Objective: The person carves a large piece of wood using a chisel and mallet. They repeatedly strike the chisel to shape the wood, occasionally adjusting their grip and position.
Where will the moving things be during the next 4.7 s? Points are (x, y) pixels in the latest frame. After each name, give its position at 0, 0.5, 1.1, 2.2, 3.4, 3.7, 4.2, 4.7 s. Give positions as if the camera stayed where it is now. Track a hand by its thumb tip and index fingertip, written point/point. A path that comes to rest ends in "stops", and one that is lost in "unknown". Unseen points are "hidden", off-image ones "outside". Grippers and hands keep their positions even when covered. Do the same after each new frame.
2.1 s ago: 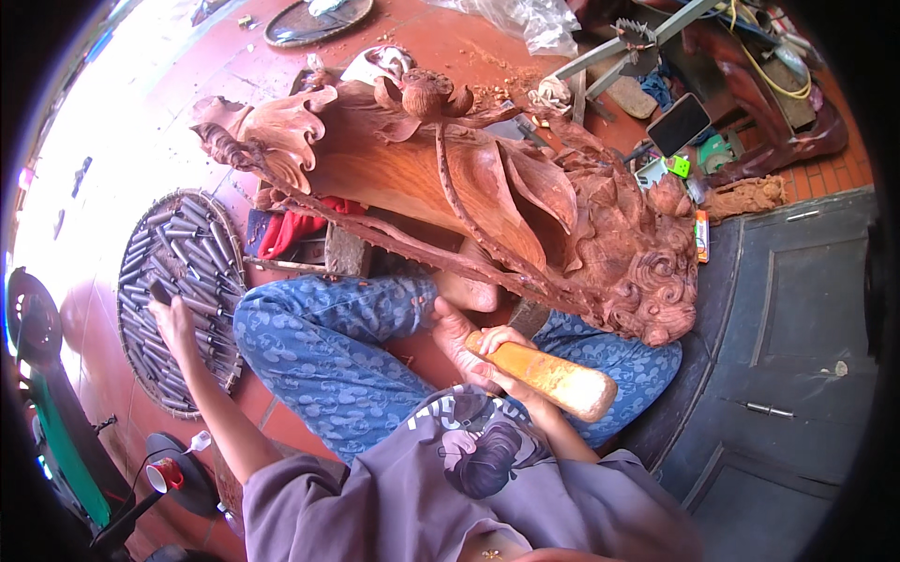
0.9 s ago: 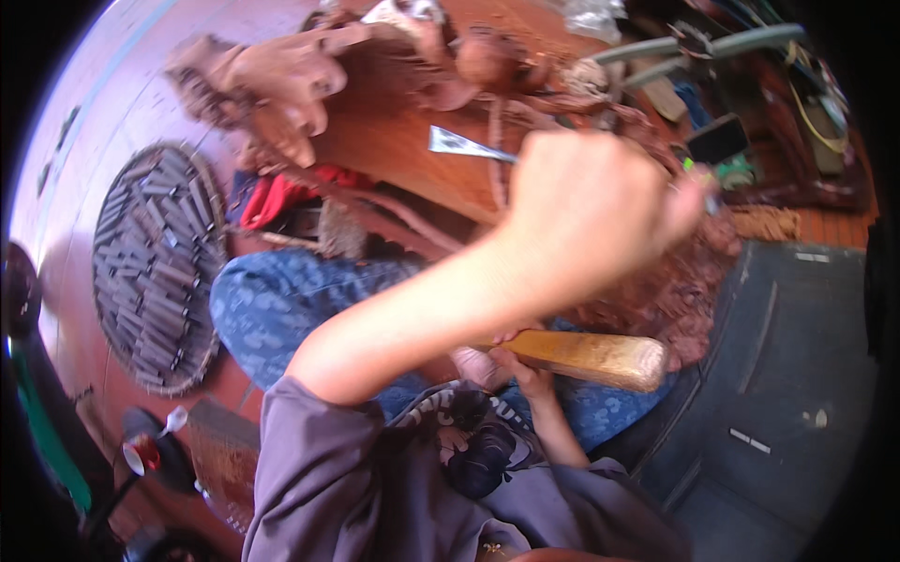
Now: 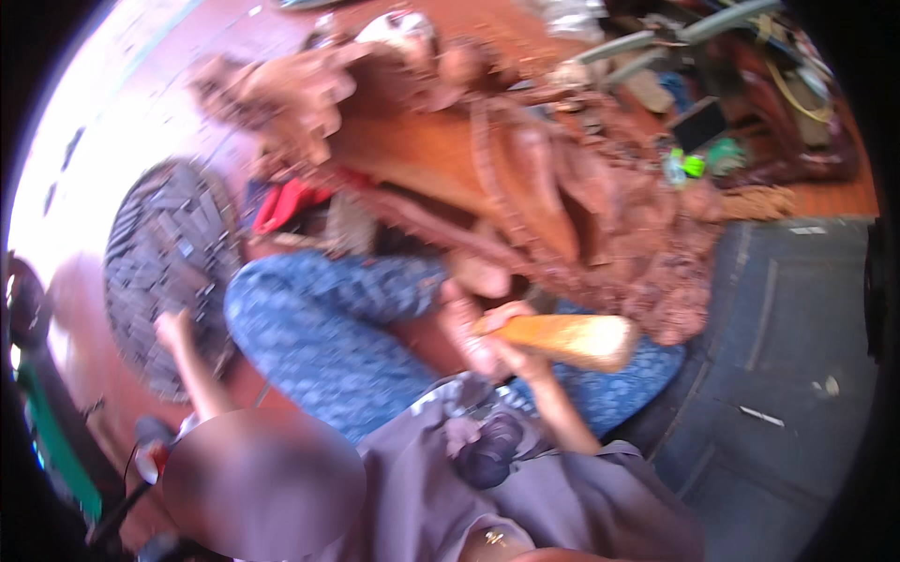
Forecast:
wooden mallet: (560, 337) (568, 353) (594, 365) (636, 352) (623, 328) (621, 315) (620, 320) (614, 316)
flared chisel with grey handle: hidden (483, 232) (523, 184) (507, 169) (493, 167) (487, 161) (474, 156) (463, 151)
left hand: (187, 308)/(174, 319) (448, 259)/(462, 204) (679, 261)/(606, 247) (651, 200)/(597, 229) (630, 198)/(591, 225) (624, 197)/(590, 221) (617, 187)/(578, 213) (608, 182)/(561, 211)
right hand: (486, 342)/(498, 326) (486, 348)/(505, 332) (498, 348)/(517, 330) (543, 332)/(566, 332) (539, 326)/(559, 327) (537, 323)/(559, 318) (536, 321)/(557, 320) (526, 328)/(548, 326)

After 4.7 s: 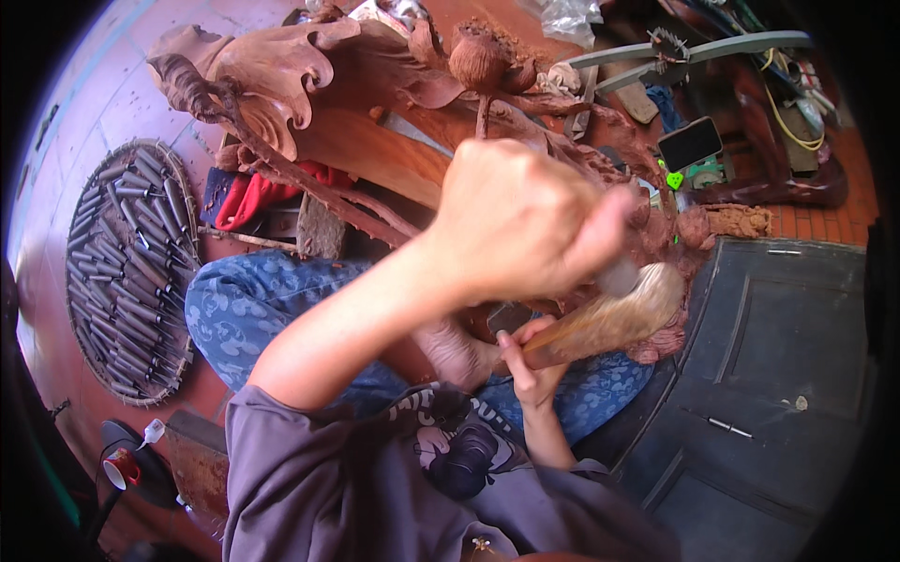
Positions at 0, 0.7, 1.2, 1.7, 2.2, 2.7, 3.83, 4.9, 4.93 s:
wooden mallet: (593, 327) (622, 406) (609, 387) (602, 378) (595, 374) (615, 396) (615, 339) (603, 330) (610, 337)
flared chisel with grey handle: (447, 153) (485, 194) (460, 176) (448, 167) (432, 163) (479, 212) (478, 158) (458, 150) (458, 148)
left hand: (614, 201)/(556, 229) (619, 277)/(582, 272) (601, 257)/(579, 253) (585, 240)/(567, 238) (573, 245)/(556, 241) (626, 329)/(567, 299) (644, 208)/(604, 231) (636, 180)/(583, 215) (635, 179)/(581, 214)
right hand: (501, 337)/(524, 336) (523, 360)/(543, 350) (507, 344)/(515, 343) (502, 344)/(521, 346) (490, 343)/(516, 331) (493, 360)/(514, 347) (521, 338)/(542, 338) (505, 363)/(526, 356) (509, 364)/(531, 356)

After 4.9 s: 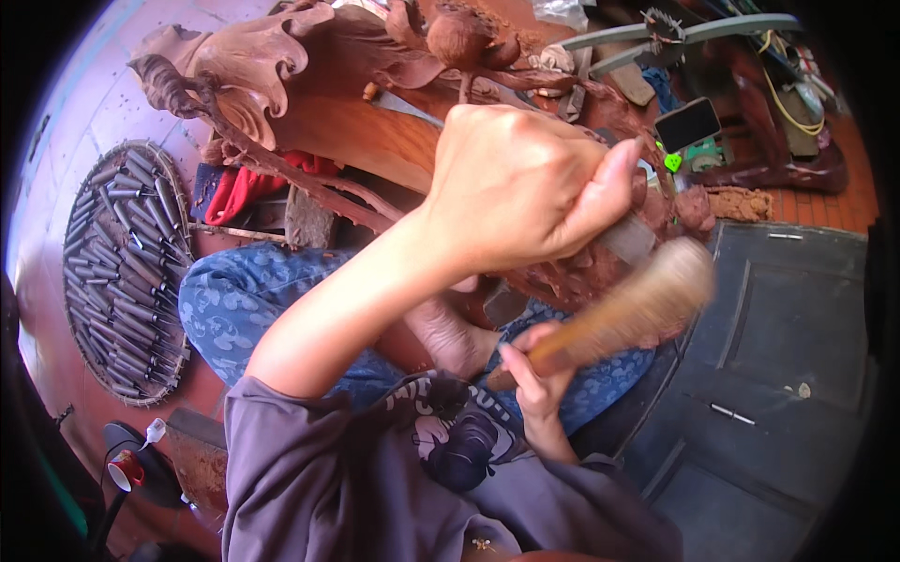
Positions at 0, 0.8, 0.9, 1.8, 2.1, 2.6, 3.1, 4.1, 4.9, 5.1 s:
wooden mallet: (607, 320) (638, 350) (656, 346) (615, 359) (614, 371) (607, 370) (603, 366) (587, 366) (574, 366) (581, 355)
flared chisel with grey handle: (437, 122) (454, 239) (478, 255) (459, 146) (457, 142) (450, 140) (439, 133) (398, 116) (382, 103) (377, 102)
left hand: (627, 150)/(570, 188) (632, 292)/(590, 256) (610, 318)/(615, 266) (627, 218)/(566, 222) (624, 209)/(562, 219) (611, 205)/(559, 213) (597, 196)/(554, 204) (557, 186)/(513, 201) (560, 165)/(504, 185) (554, 161)/(496, 178)
right hand: (504, 348)/(526, 341) (511, 361)/(527, 338) (534, 359)/(550, 336) (509, 352)/(535, 341) (515, 342)/(541, 336) (511, 335)/(534, 332) (503, 338)/(526, 332) (487, 337)/(511, 330) (476, 324)/(497, 325) (473, 325)/(498, 324)

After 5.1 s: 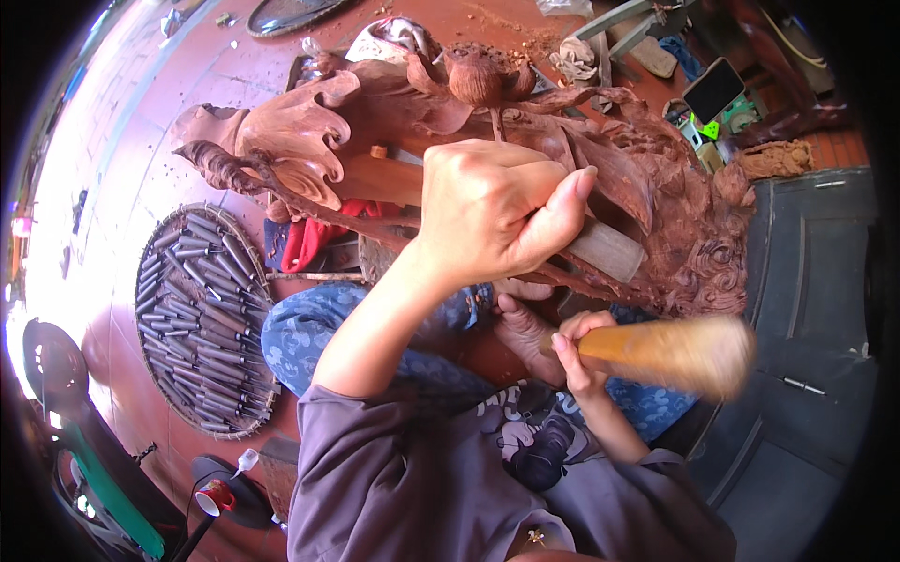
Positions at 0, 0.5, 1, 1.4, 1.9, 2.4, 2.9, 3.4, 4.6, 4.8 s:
wooden mallet: (650, 350) (677, 387) (658, 370) (664, 390) (664, 382) (652, 384) (650, 373) (651, 365) (691, 349) (694, 352)
flared chisel with grey handle: (419, 162) (476, 217) (463, 185) (461, 194) (454, 178) (435, 178) (420, 172) (416, 174) (511, 155) (508, 156)
left hand: (587, 184)/(540, 208) (620, 296)/(574, 288) (609, 241)/(586, 240) (609, 257)/(577, 253) (603, 232)/(574, 242) (586, 229)/(566, 236) (576, 217)/(547, 226) (587, 234)/(543, 229) (702, 217)/(642, 204) (705, 182)/(634, 193)
right hand: (547, 336)/(570, 332) (551, 356)/(567, 330) (551, 345)/(573, 336) (559, 351)/(569, 322) (569, 332)/(587, 326) (558, 336)/(577, 331) (551, 335)/(570, 327) (550, 343)/(569, 331) (575, 357)/(604, 336) (577, 359)/(605, 336)

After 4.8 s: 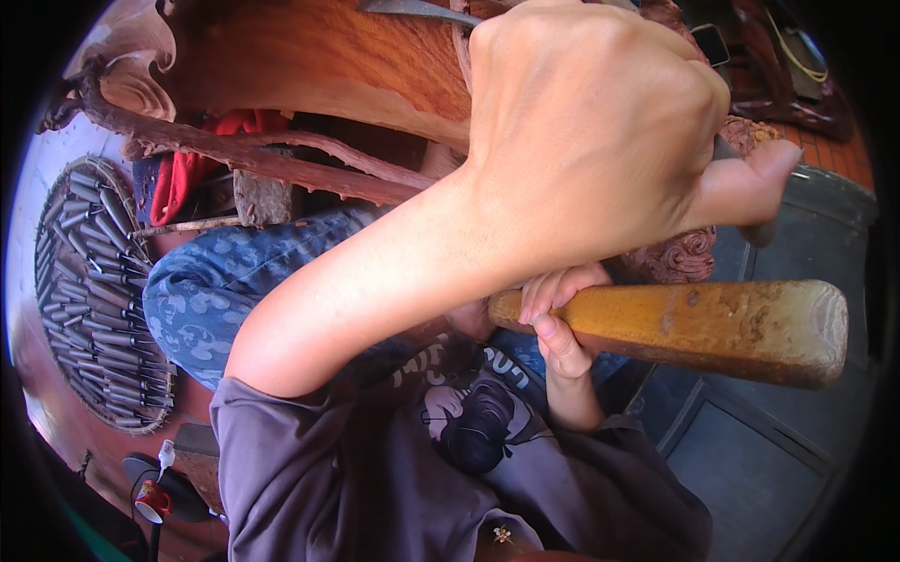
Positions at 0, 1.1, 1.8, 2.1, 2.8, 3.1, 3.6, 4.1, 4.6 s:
wooden mallet: (675, 326) (688, 295) (654, 289) (646, 281) (617, 274) (650, 322) (660, 332) (659, 298) (652, 294)
flared chisel with grey handle: (470, 21) (790, 148) (435, 8) (416, 8) (353, 14) (472, 73) (452, 32) (427, 19) (419, 17)
left hand: (779, 132)/(671, 112) (776, 78)/(679, 78) (715, 92)/(645, 97) (689, 80)/(627, 99) (657, 89)/(604, 99) (711, 193)/(638, 196) (709, 126)/(642, 143) (707, 74)/(633, 118) (694, 69)/(621, 114)
right hand: (526, 323)/(563, 296) (585, 323)/(597, 303) (534, 308)/(559, 298) (524, 307)/(551, 301) (498, 316)/(526, 307) (522, 324)/(547, 313) (527, 326)/(557, 309) (519, 297)/(545, 291) (524, 300)/(546, 296)

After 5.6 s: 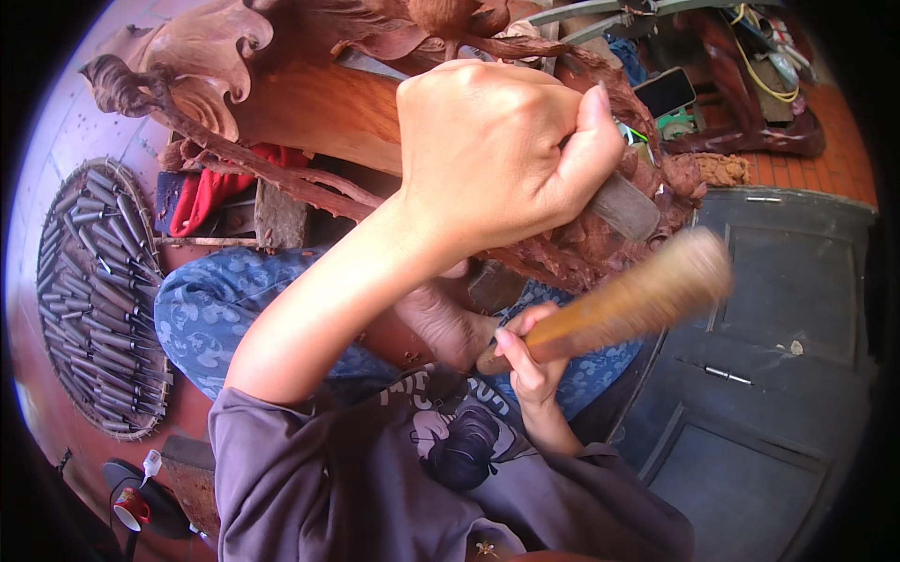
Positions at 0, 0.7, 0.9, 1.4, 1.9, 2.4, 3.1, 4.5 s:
wooden mallet: (612, 311) (625, 335) (625, 340) (612, 314) (606, 309) (584, 295) (729, 432) (592, 412)
flared chisel with grey handle: hidden (452, 101) (448, 95) (429, 81) (421, 79) (384, 77) (333, 360) (127, 397)
right hand: (493, 330)/(517, 330) (504, 347)/(533, 334) (504, 348)/(532, 335) (502, 331)/(523, 329) (498, 331)/(522, 327) (493, 339)/(516, 326) (777, 360)/(790, 387) (632, 362)/(642, 347)

